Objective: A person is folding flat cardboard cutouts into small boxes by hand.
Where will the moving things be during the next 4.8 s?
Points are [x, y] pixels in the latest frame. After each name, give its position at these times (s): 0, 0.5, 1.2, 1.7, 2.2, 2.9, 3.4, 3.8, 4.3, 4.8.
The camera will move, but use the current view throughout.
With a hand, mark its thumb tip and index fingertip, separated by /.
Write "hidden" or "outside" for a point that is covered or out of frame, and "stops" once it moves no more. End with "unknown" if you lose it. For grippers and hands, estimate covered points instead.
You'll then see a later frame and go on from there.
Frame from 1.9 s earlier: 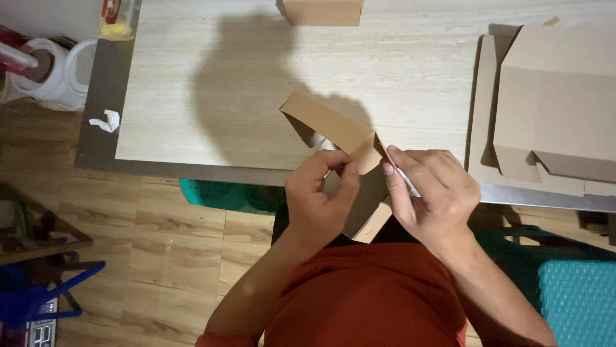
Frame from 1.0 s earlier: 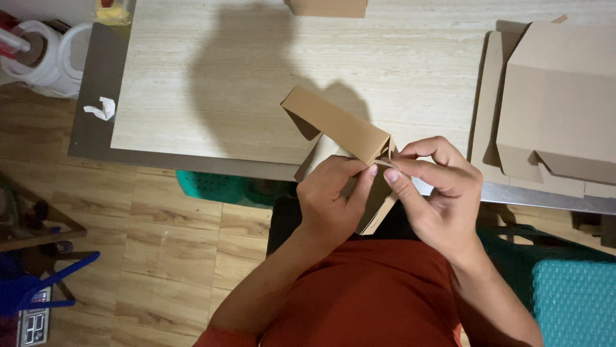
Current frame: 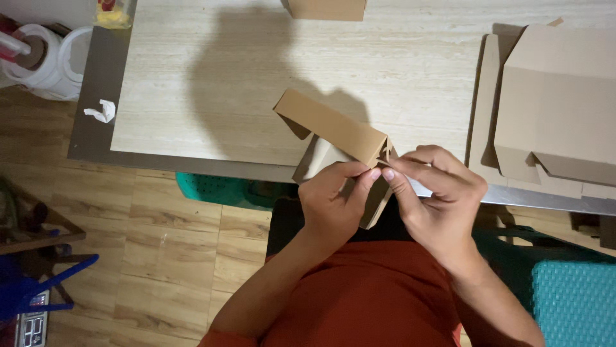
small brown cardboard box: [342, 154] [348, 153] [336, 150] [354, 149] [363, 145] [366, 160] [362, 166] [362, 156] [364, 156] [387, 57]
left hand: [375, 169]/[366, 172] [377, 166]/[372, 169] [373, 165]/[377, 163] [373, 175]/[369, 167] [306, 134]/[301, 112] [303, 166]/[312, 149] [322, 168]/[310, 148] [323, 160]/[320, 163] [331, 175]/[317, 159] [288, 132]/[288, 127]
right hand: [386, 166]/[386, 167] [385, 168]/[390, 170] [388, 168]/[383, 164] [414, 138]/[412, 138] [420, 131]/[419, 132] [426, 160]/[419, 161] [400, 181]/[404, 165] [394, 171]/[398, 175] [389, 184]/[414, 163] [416, 85]/[417, 80]

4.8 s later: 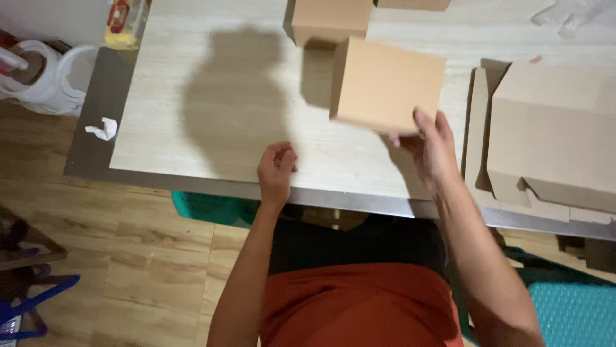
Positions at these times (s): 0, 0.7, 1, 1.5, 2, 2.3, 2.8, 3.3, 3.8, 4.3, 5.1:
small brown cardboard box: [387, 87] outside outside outside outside outside outside stops
brown die-cut cardboard box blank: [556, 135] [556, 135] [556, 135] [556, 135] [556, 135] [556, 135] [556, 135] outside outside [615, 149] outside
left hand: [291, 153]/[290, 148] [294, 162]/[292, 163] [294, 158]/[294, 158] [265, 23]/[262, 17] [312, 27]/[295, 21] [302, 33]/[293, 31] [321, 175]/[319, 177] [332, 203]/[329, 201] [325, 200]/[326, 201] stops
right hand: [415, 113]/[415, 109] [349, 2]/[358, 16] [345, 32]/[364, 28] [368, 5]/outside [369, 11]/outside [368, 15]/[380, 2] [485, 136]/[516, 134] [481, 161]/[515, 162] [508, 157]/[515, 170] [485, 165]/[521, 161] [520, 152]/[524, 165]

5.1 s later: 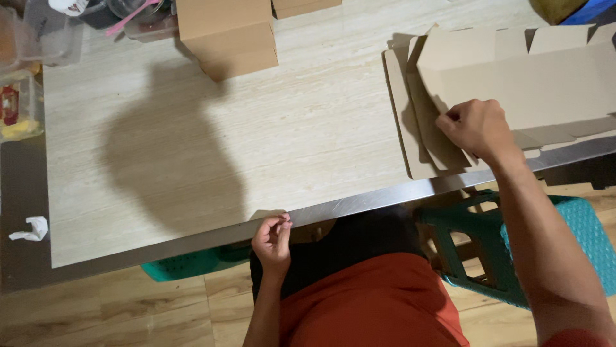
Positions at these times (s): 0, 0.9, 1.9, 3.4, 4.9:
brown die-cut cardboard box blank: [525, 85] [588, 79] hidden [323, 171] [251, 245]
left hand: [286, 223]/[287, 222] [352, 201]/[348, 203] [433, 162]/[431, 164] [312, 227]/[313, 211] [318, 257]/[317, 265]
right hand: [443, 118]/[452, 128] [583, 97]/[580, 100] [549, 148]/[546, 162] [347, 236]/[356, 234] [370, 240]/[380, 240]

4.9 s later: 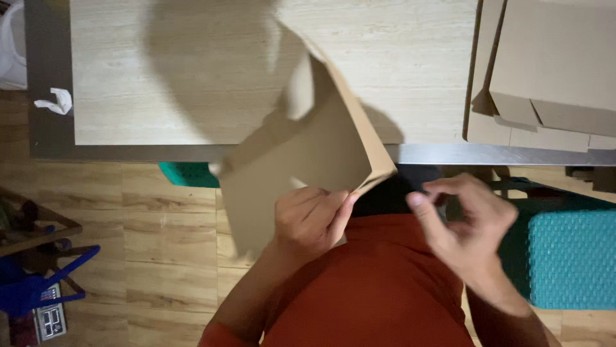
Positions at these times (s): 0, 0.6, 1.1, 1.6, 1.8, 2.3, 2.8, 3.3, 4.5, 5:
brown die-cut cardboard box blank: [300, 149] [299, 161] [299, 162] [303, 163] [304, 163] [304, 162] [304, 160] [307, 159] [291, 155] [284, 154]
left hand: [351, 194]/[346, 202] [362, 166]/[367, 168] [350, 159]/[354, 164] [349, 161]/[356, 158] [349, 161]/[357, 153] [352, 161]/[359, 151] [360, 165]/[365, 152] [360, 167]/[368, 151] [362, 149]/[366, 145] [354, 139]/[354, 133]
right hand: [413, 191]/[424, 193] [369, 167]/[384, 158] [377, 154]/[376, 159] [376, 158]/[377, 166] [376, 157]/[376, 166] [375, 153]/[377, 164] [375, 153]/[376, 162] [378, 154]/[387, 166] [419, 269]/[395, 246] unknown

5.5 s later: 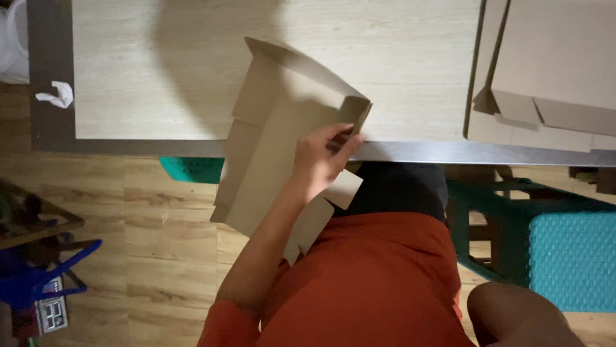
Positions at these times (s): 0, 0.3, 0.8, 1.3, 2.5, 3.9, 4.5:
brown die-cut cardboard box blank: [287, 149] [286, 150] [280, 153] [284, 133] [303, 150] [322, 131] [326, 128]
left hand: [362, 140]/[351, 129] [362, 195]/[335, 162] [329, 196]/[326, 188] [320, 164]/[323, 162] [360, 127]/[362, 127] [367, 184]/[365, 144] [327, 227]/[332, 212]

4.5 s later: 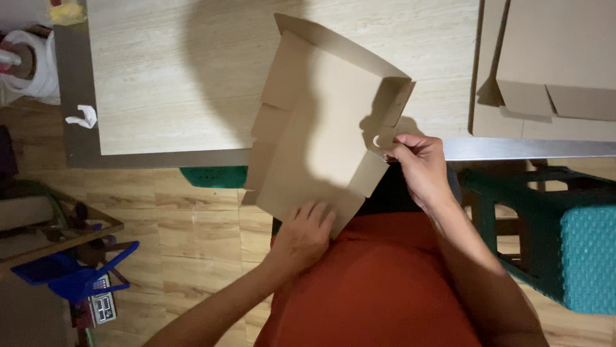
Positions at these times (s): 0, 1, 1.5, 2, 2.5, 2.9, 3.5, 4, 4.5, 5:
brown die-cut cardboard box blank: [322, 130] [327, 125] [315, 126] [330, 99] [325, 114] [320, 93] [317, 79] [313, 82] [293, 76] [293, 111]
left hand: [330, 228]/[334, 213] [311, 211]/[318, 202] [285, 204]/[289, 196] [267, 167]/[252, 179] [315, 187]/[317, 177] [366, 168]/[377, 168] [357, 131]/[352, 129] [351, 132]/[346, 135] [348, 100]/[339, 106] [353, 109]/[347, 117]
right hand: [386, 149]/[385, 152] [393, 151]/[390, 152] [410, 140]/[408, 147] [411, 134]/[408, 140] [400, 130]/[393, 124] [391, 132]/[387, 124] [386, 123]/[381, 120] [383, 116]/[382, 117] [365, 122]/[365, 123] [366, 119]/[364, 128]

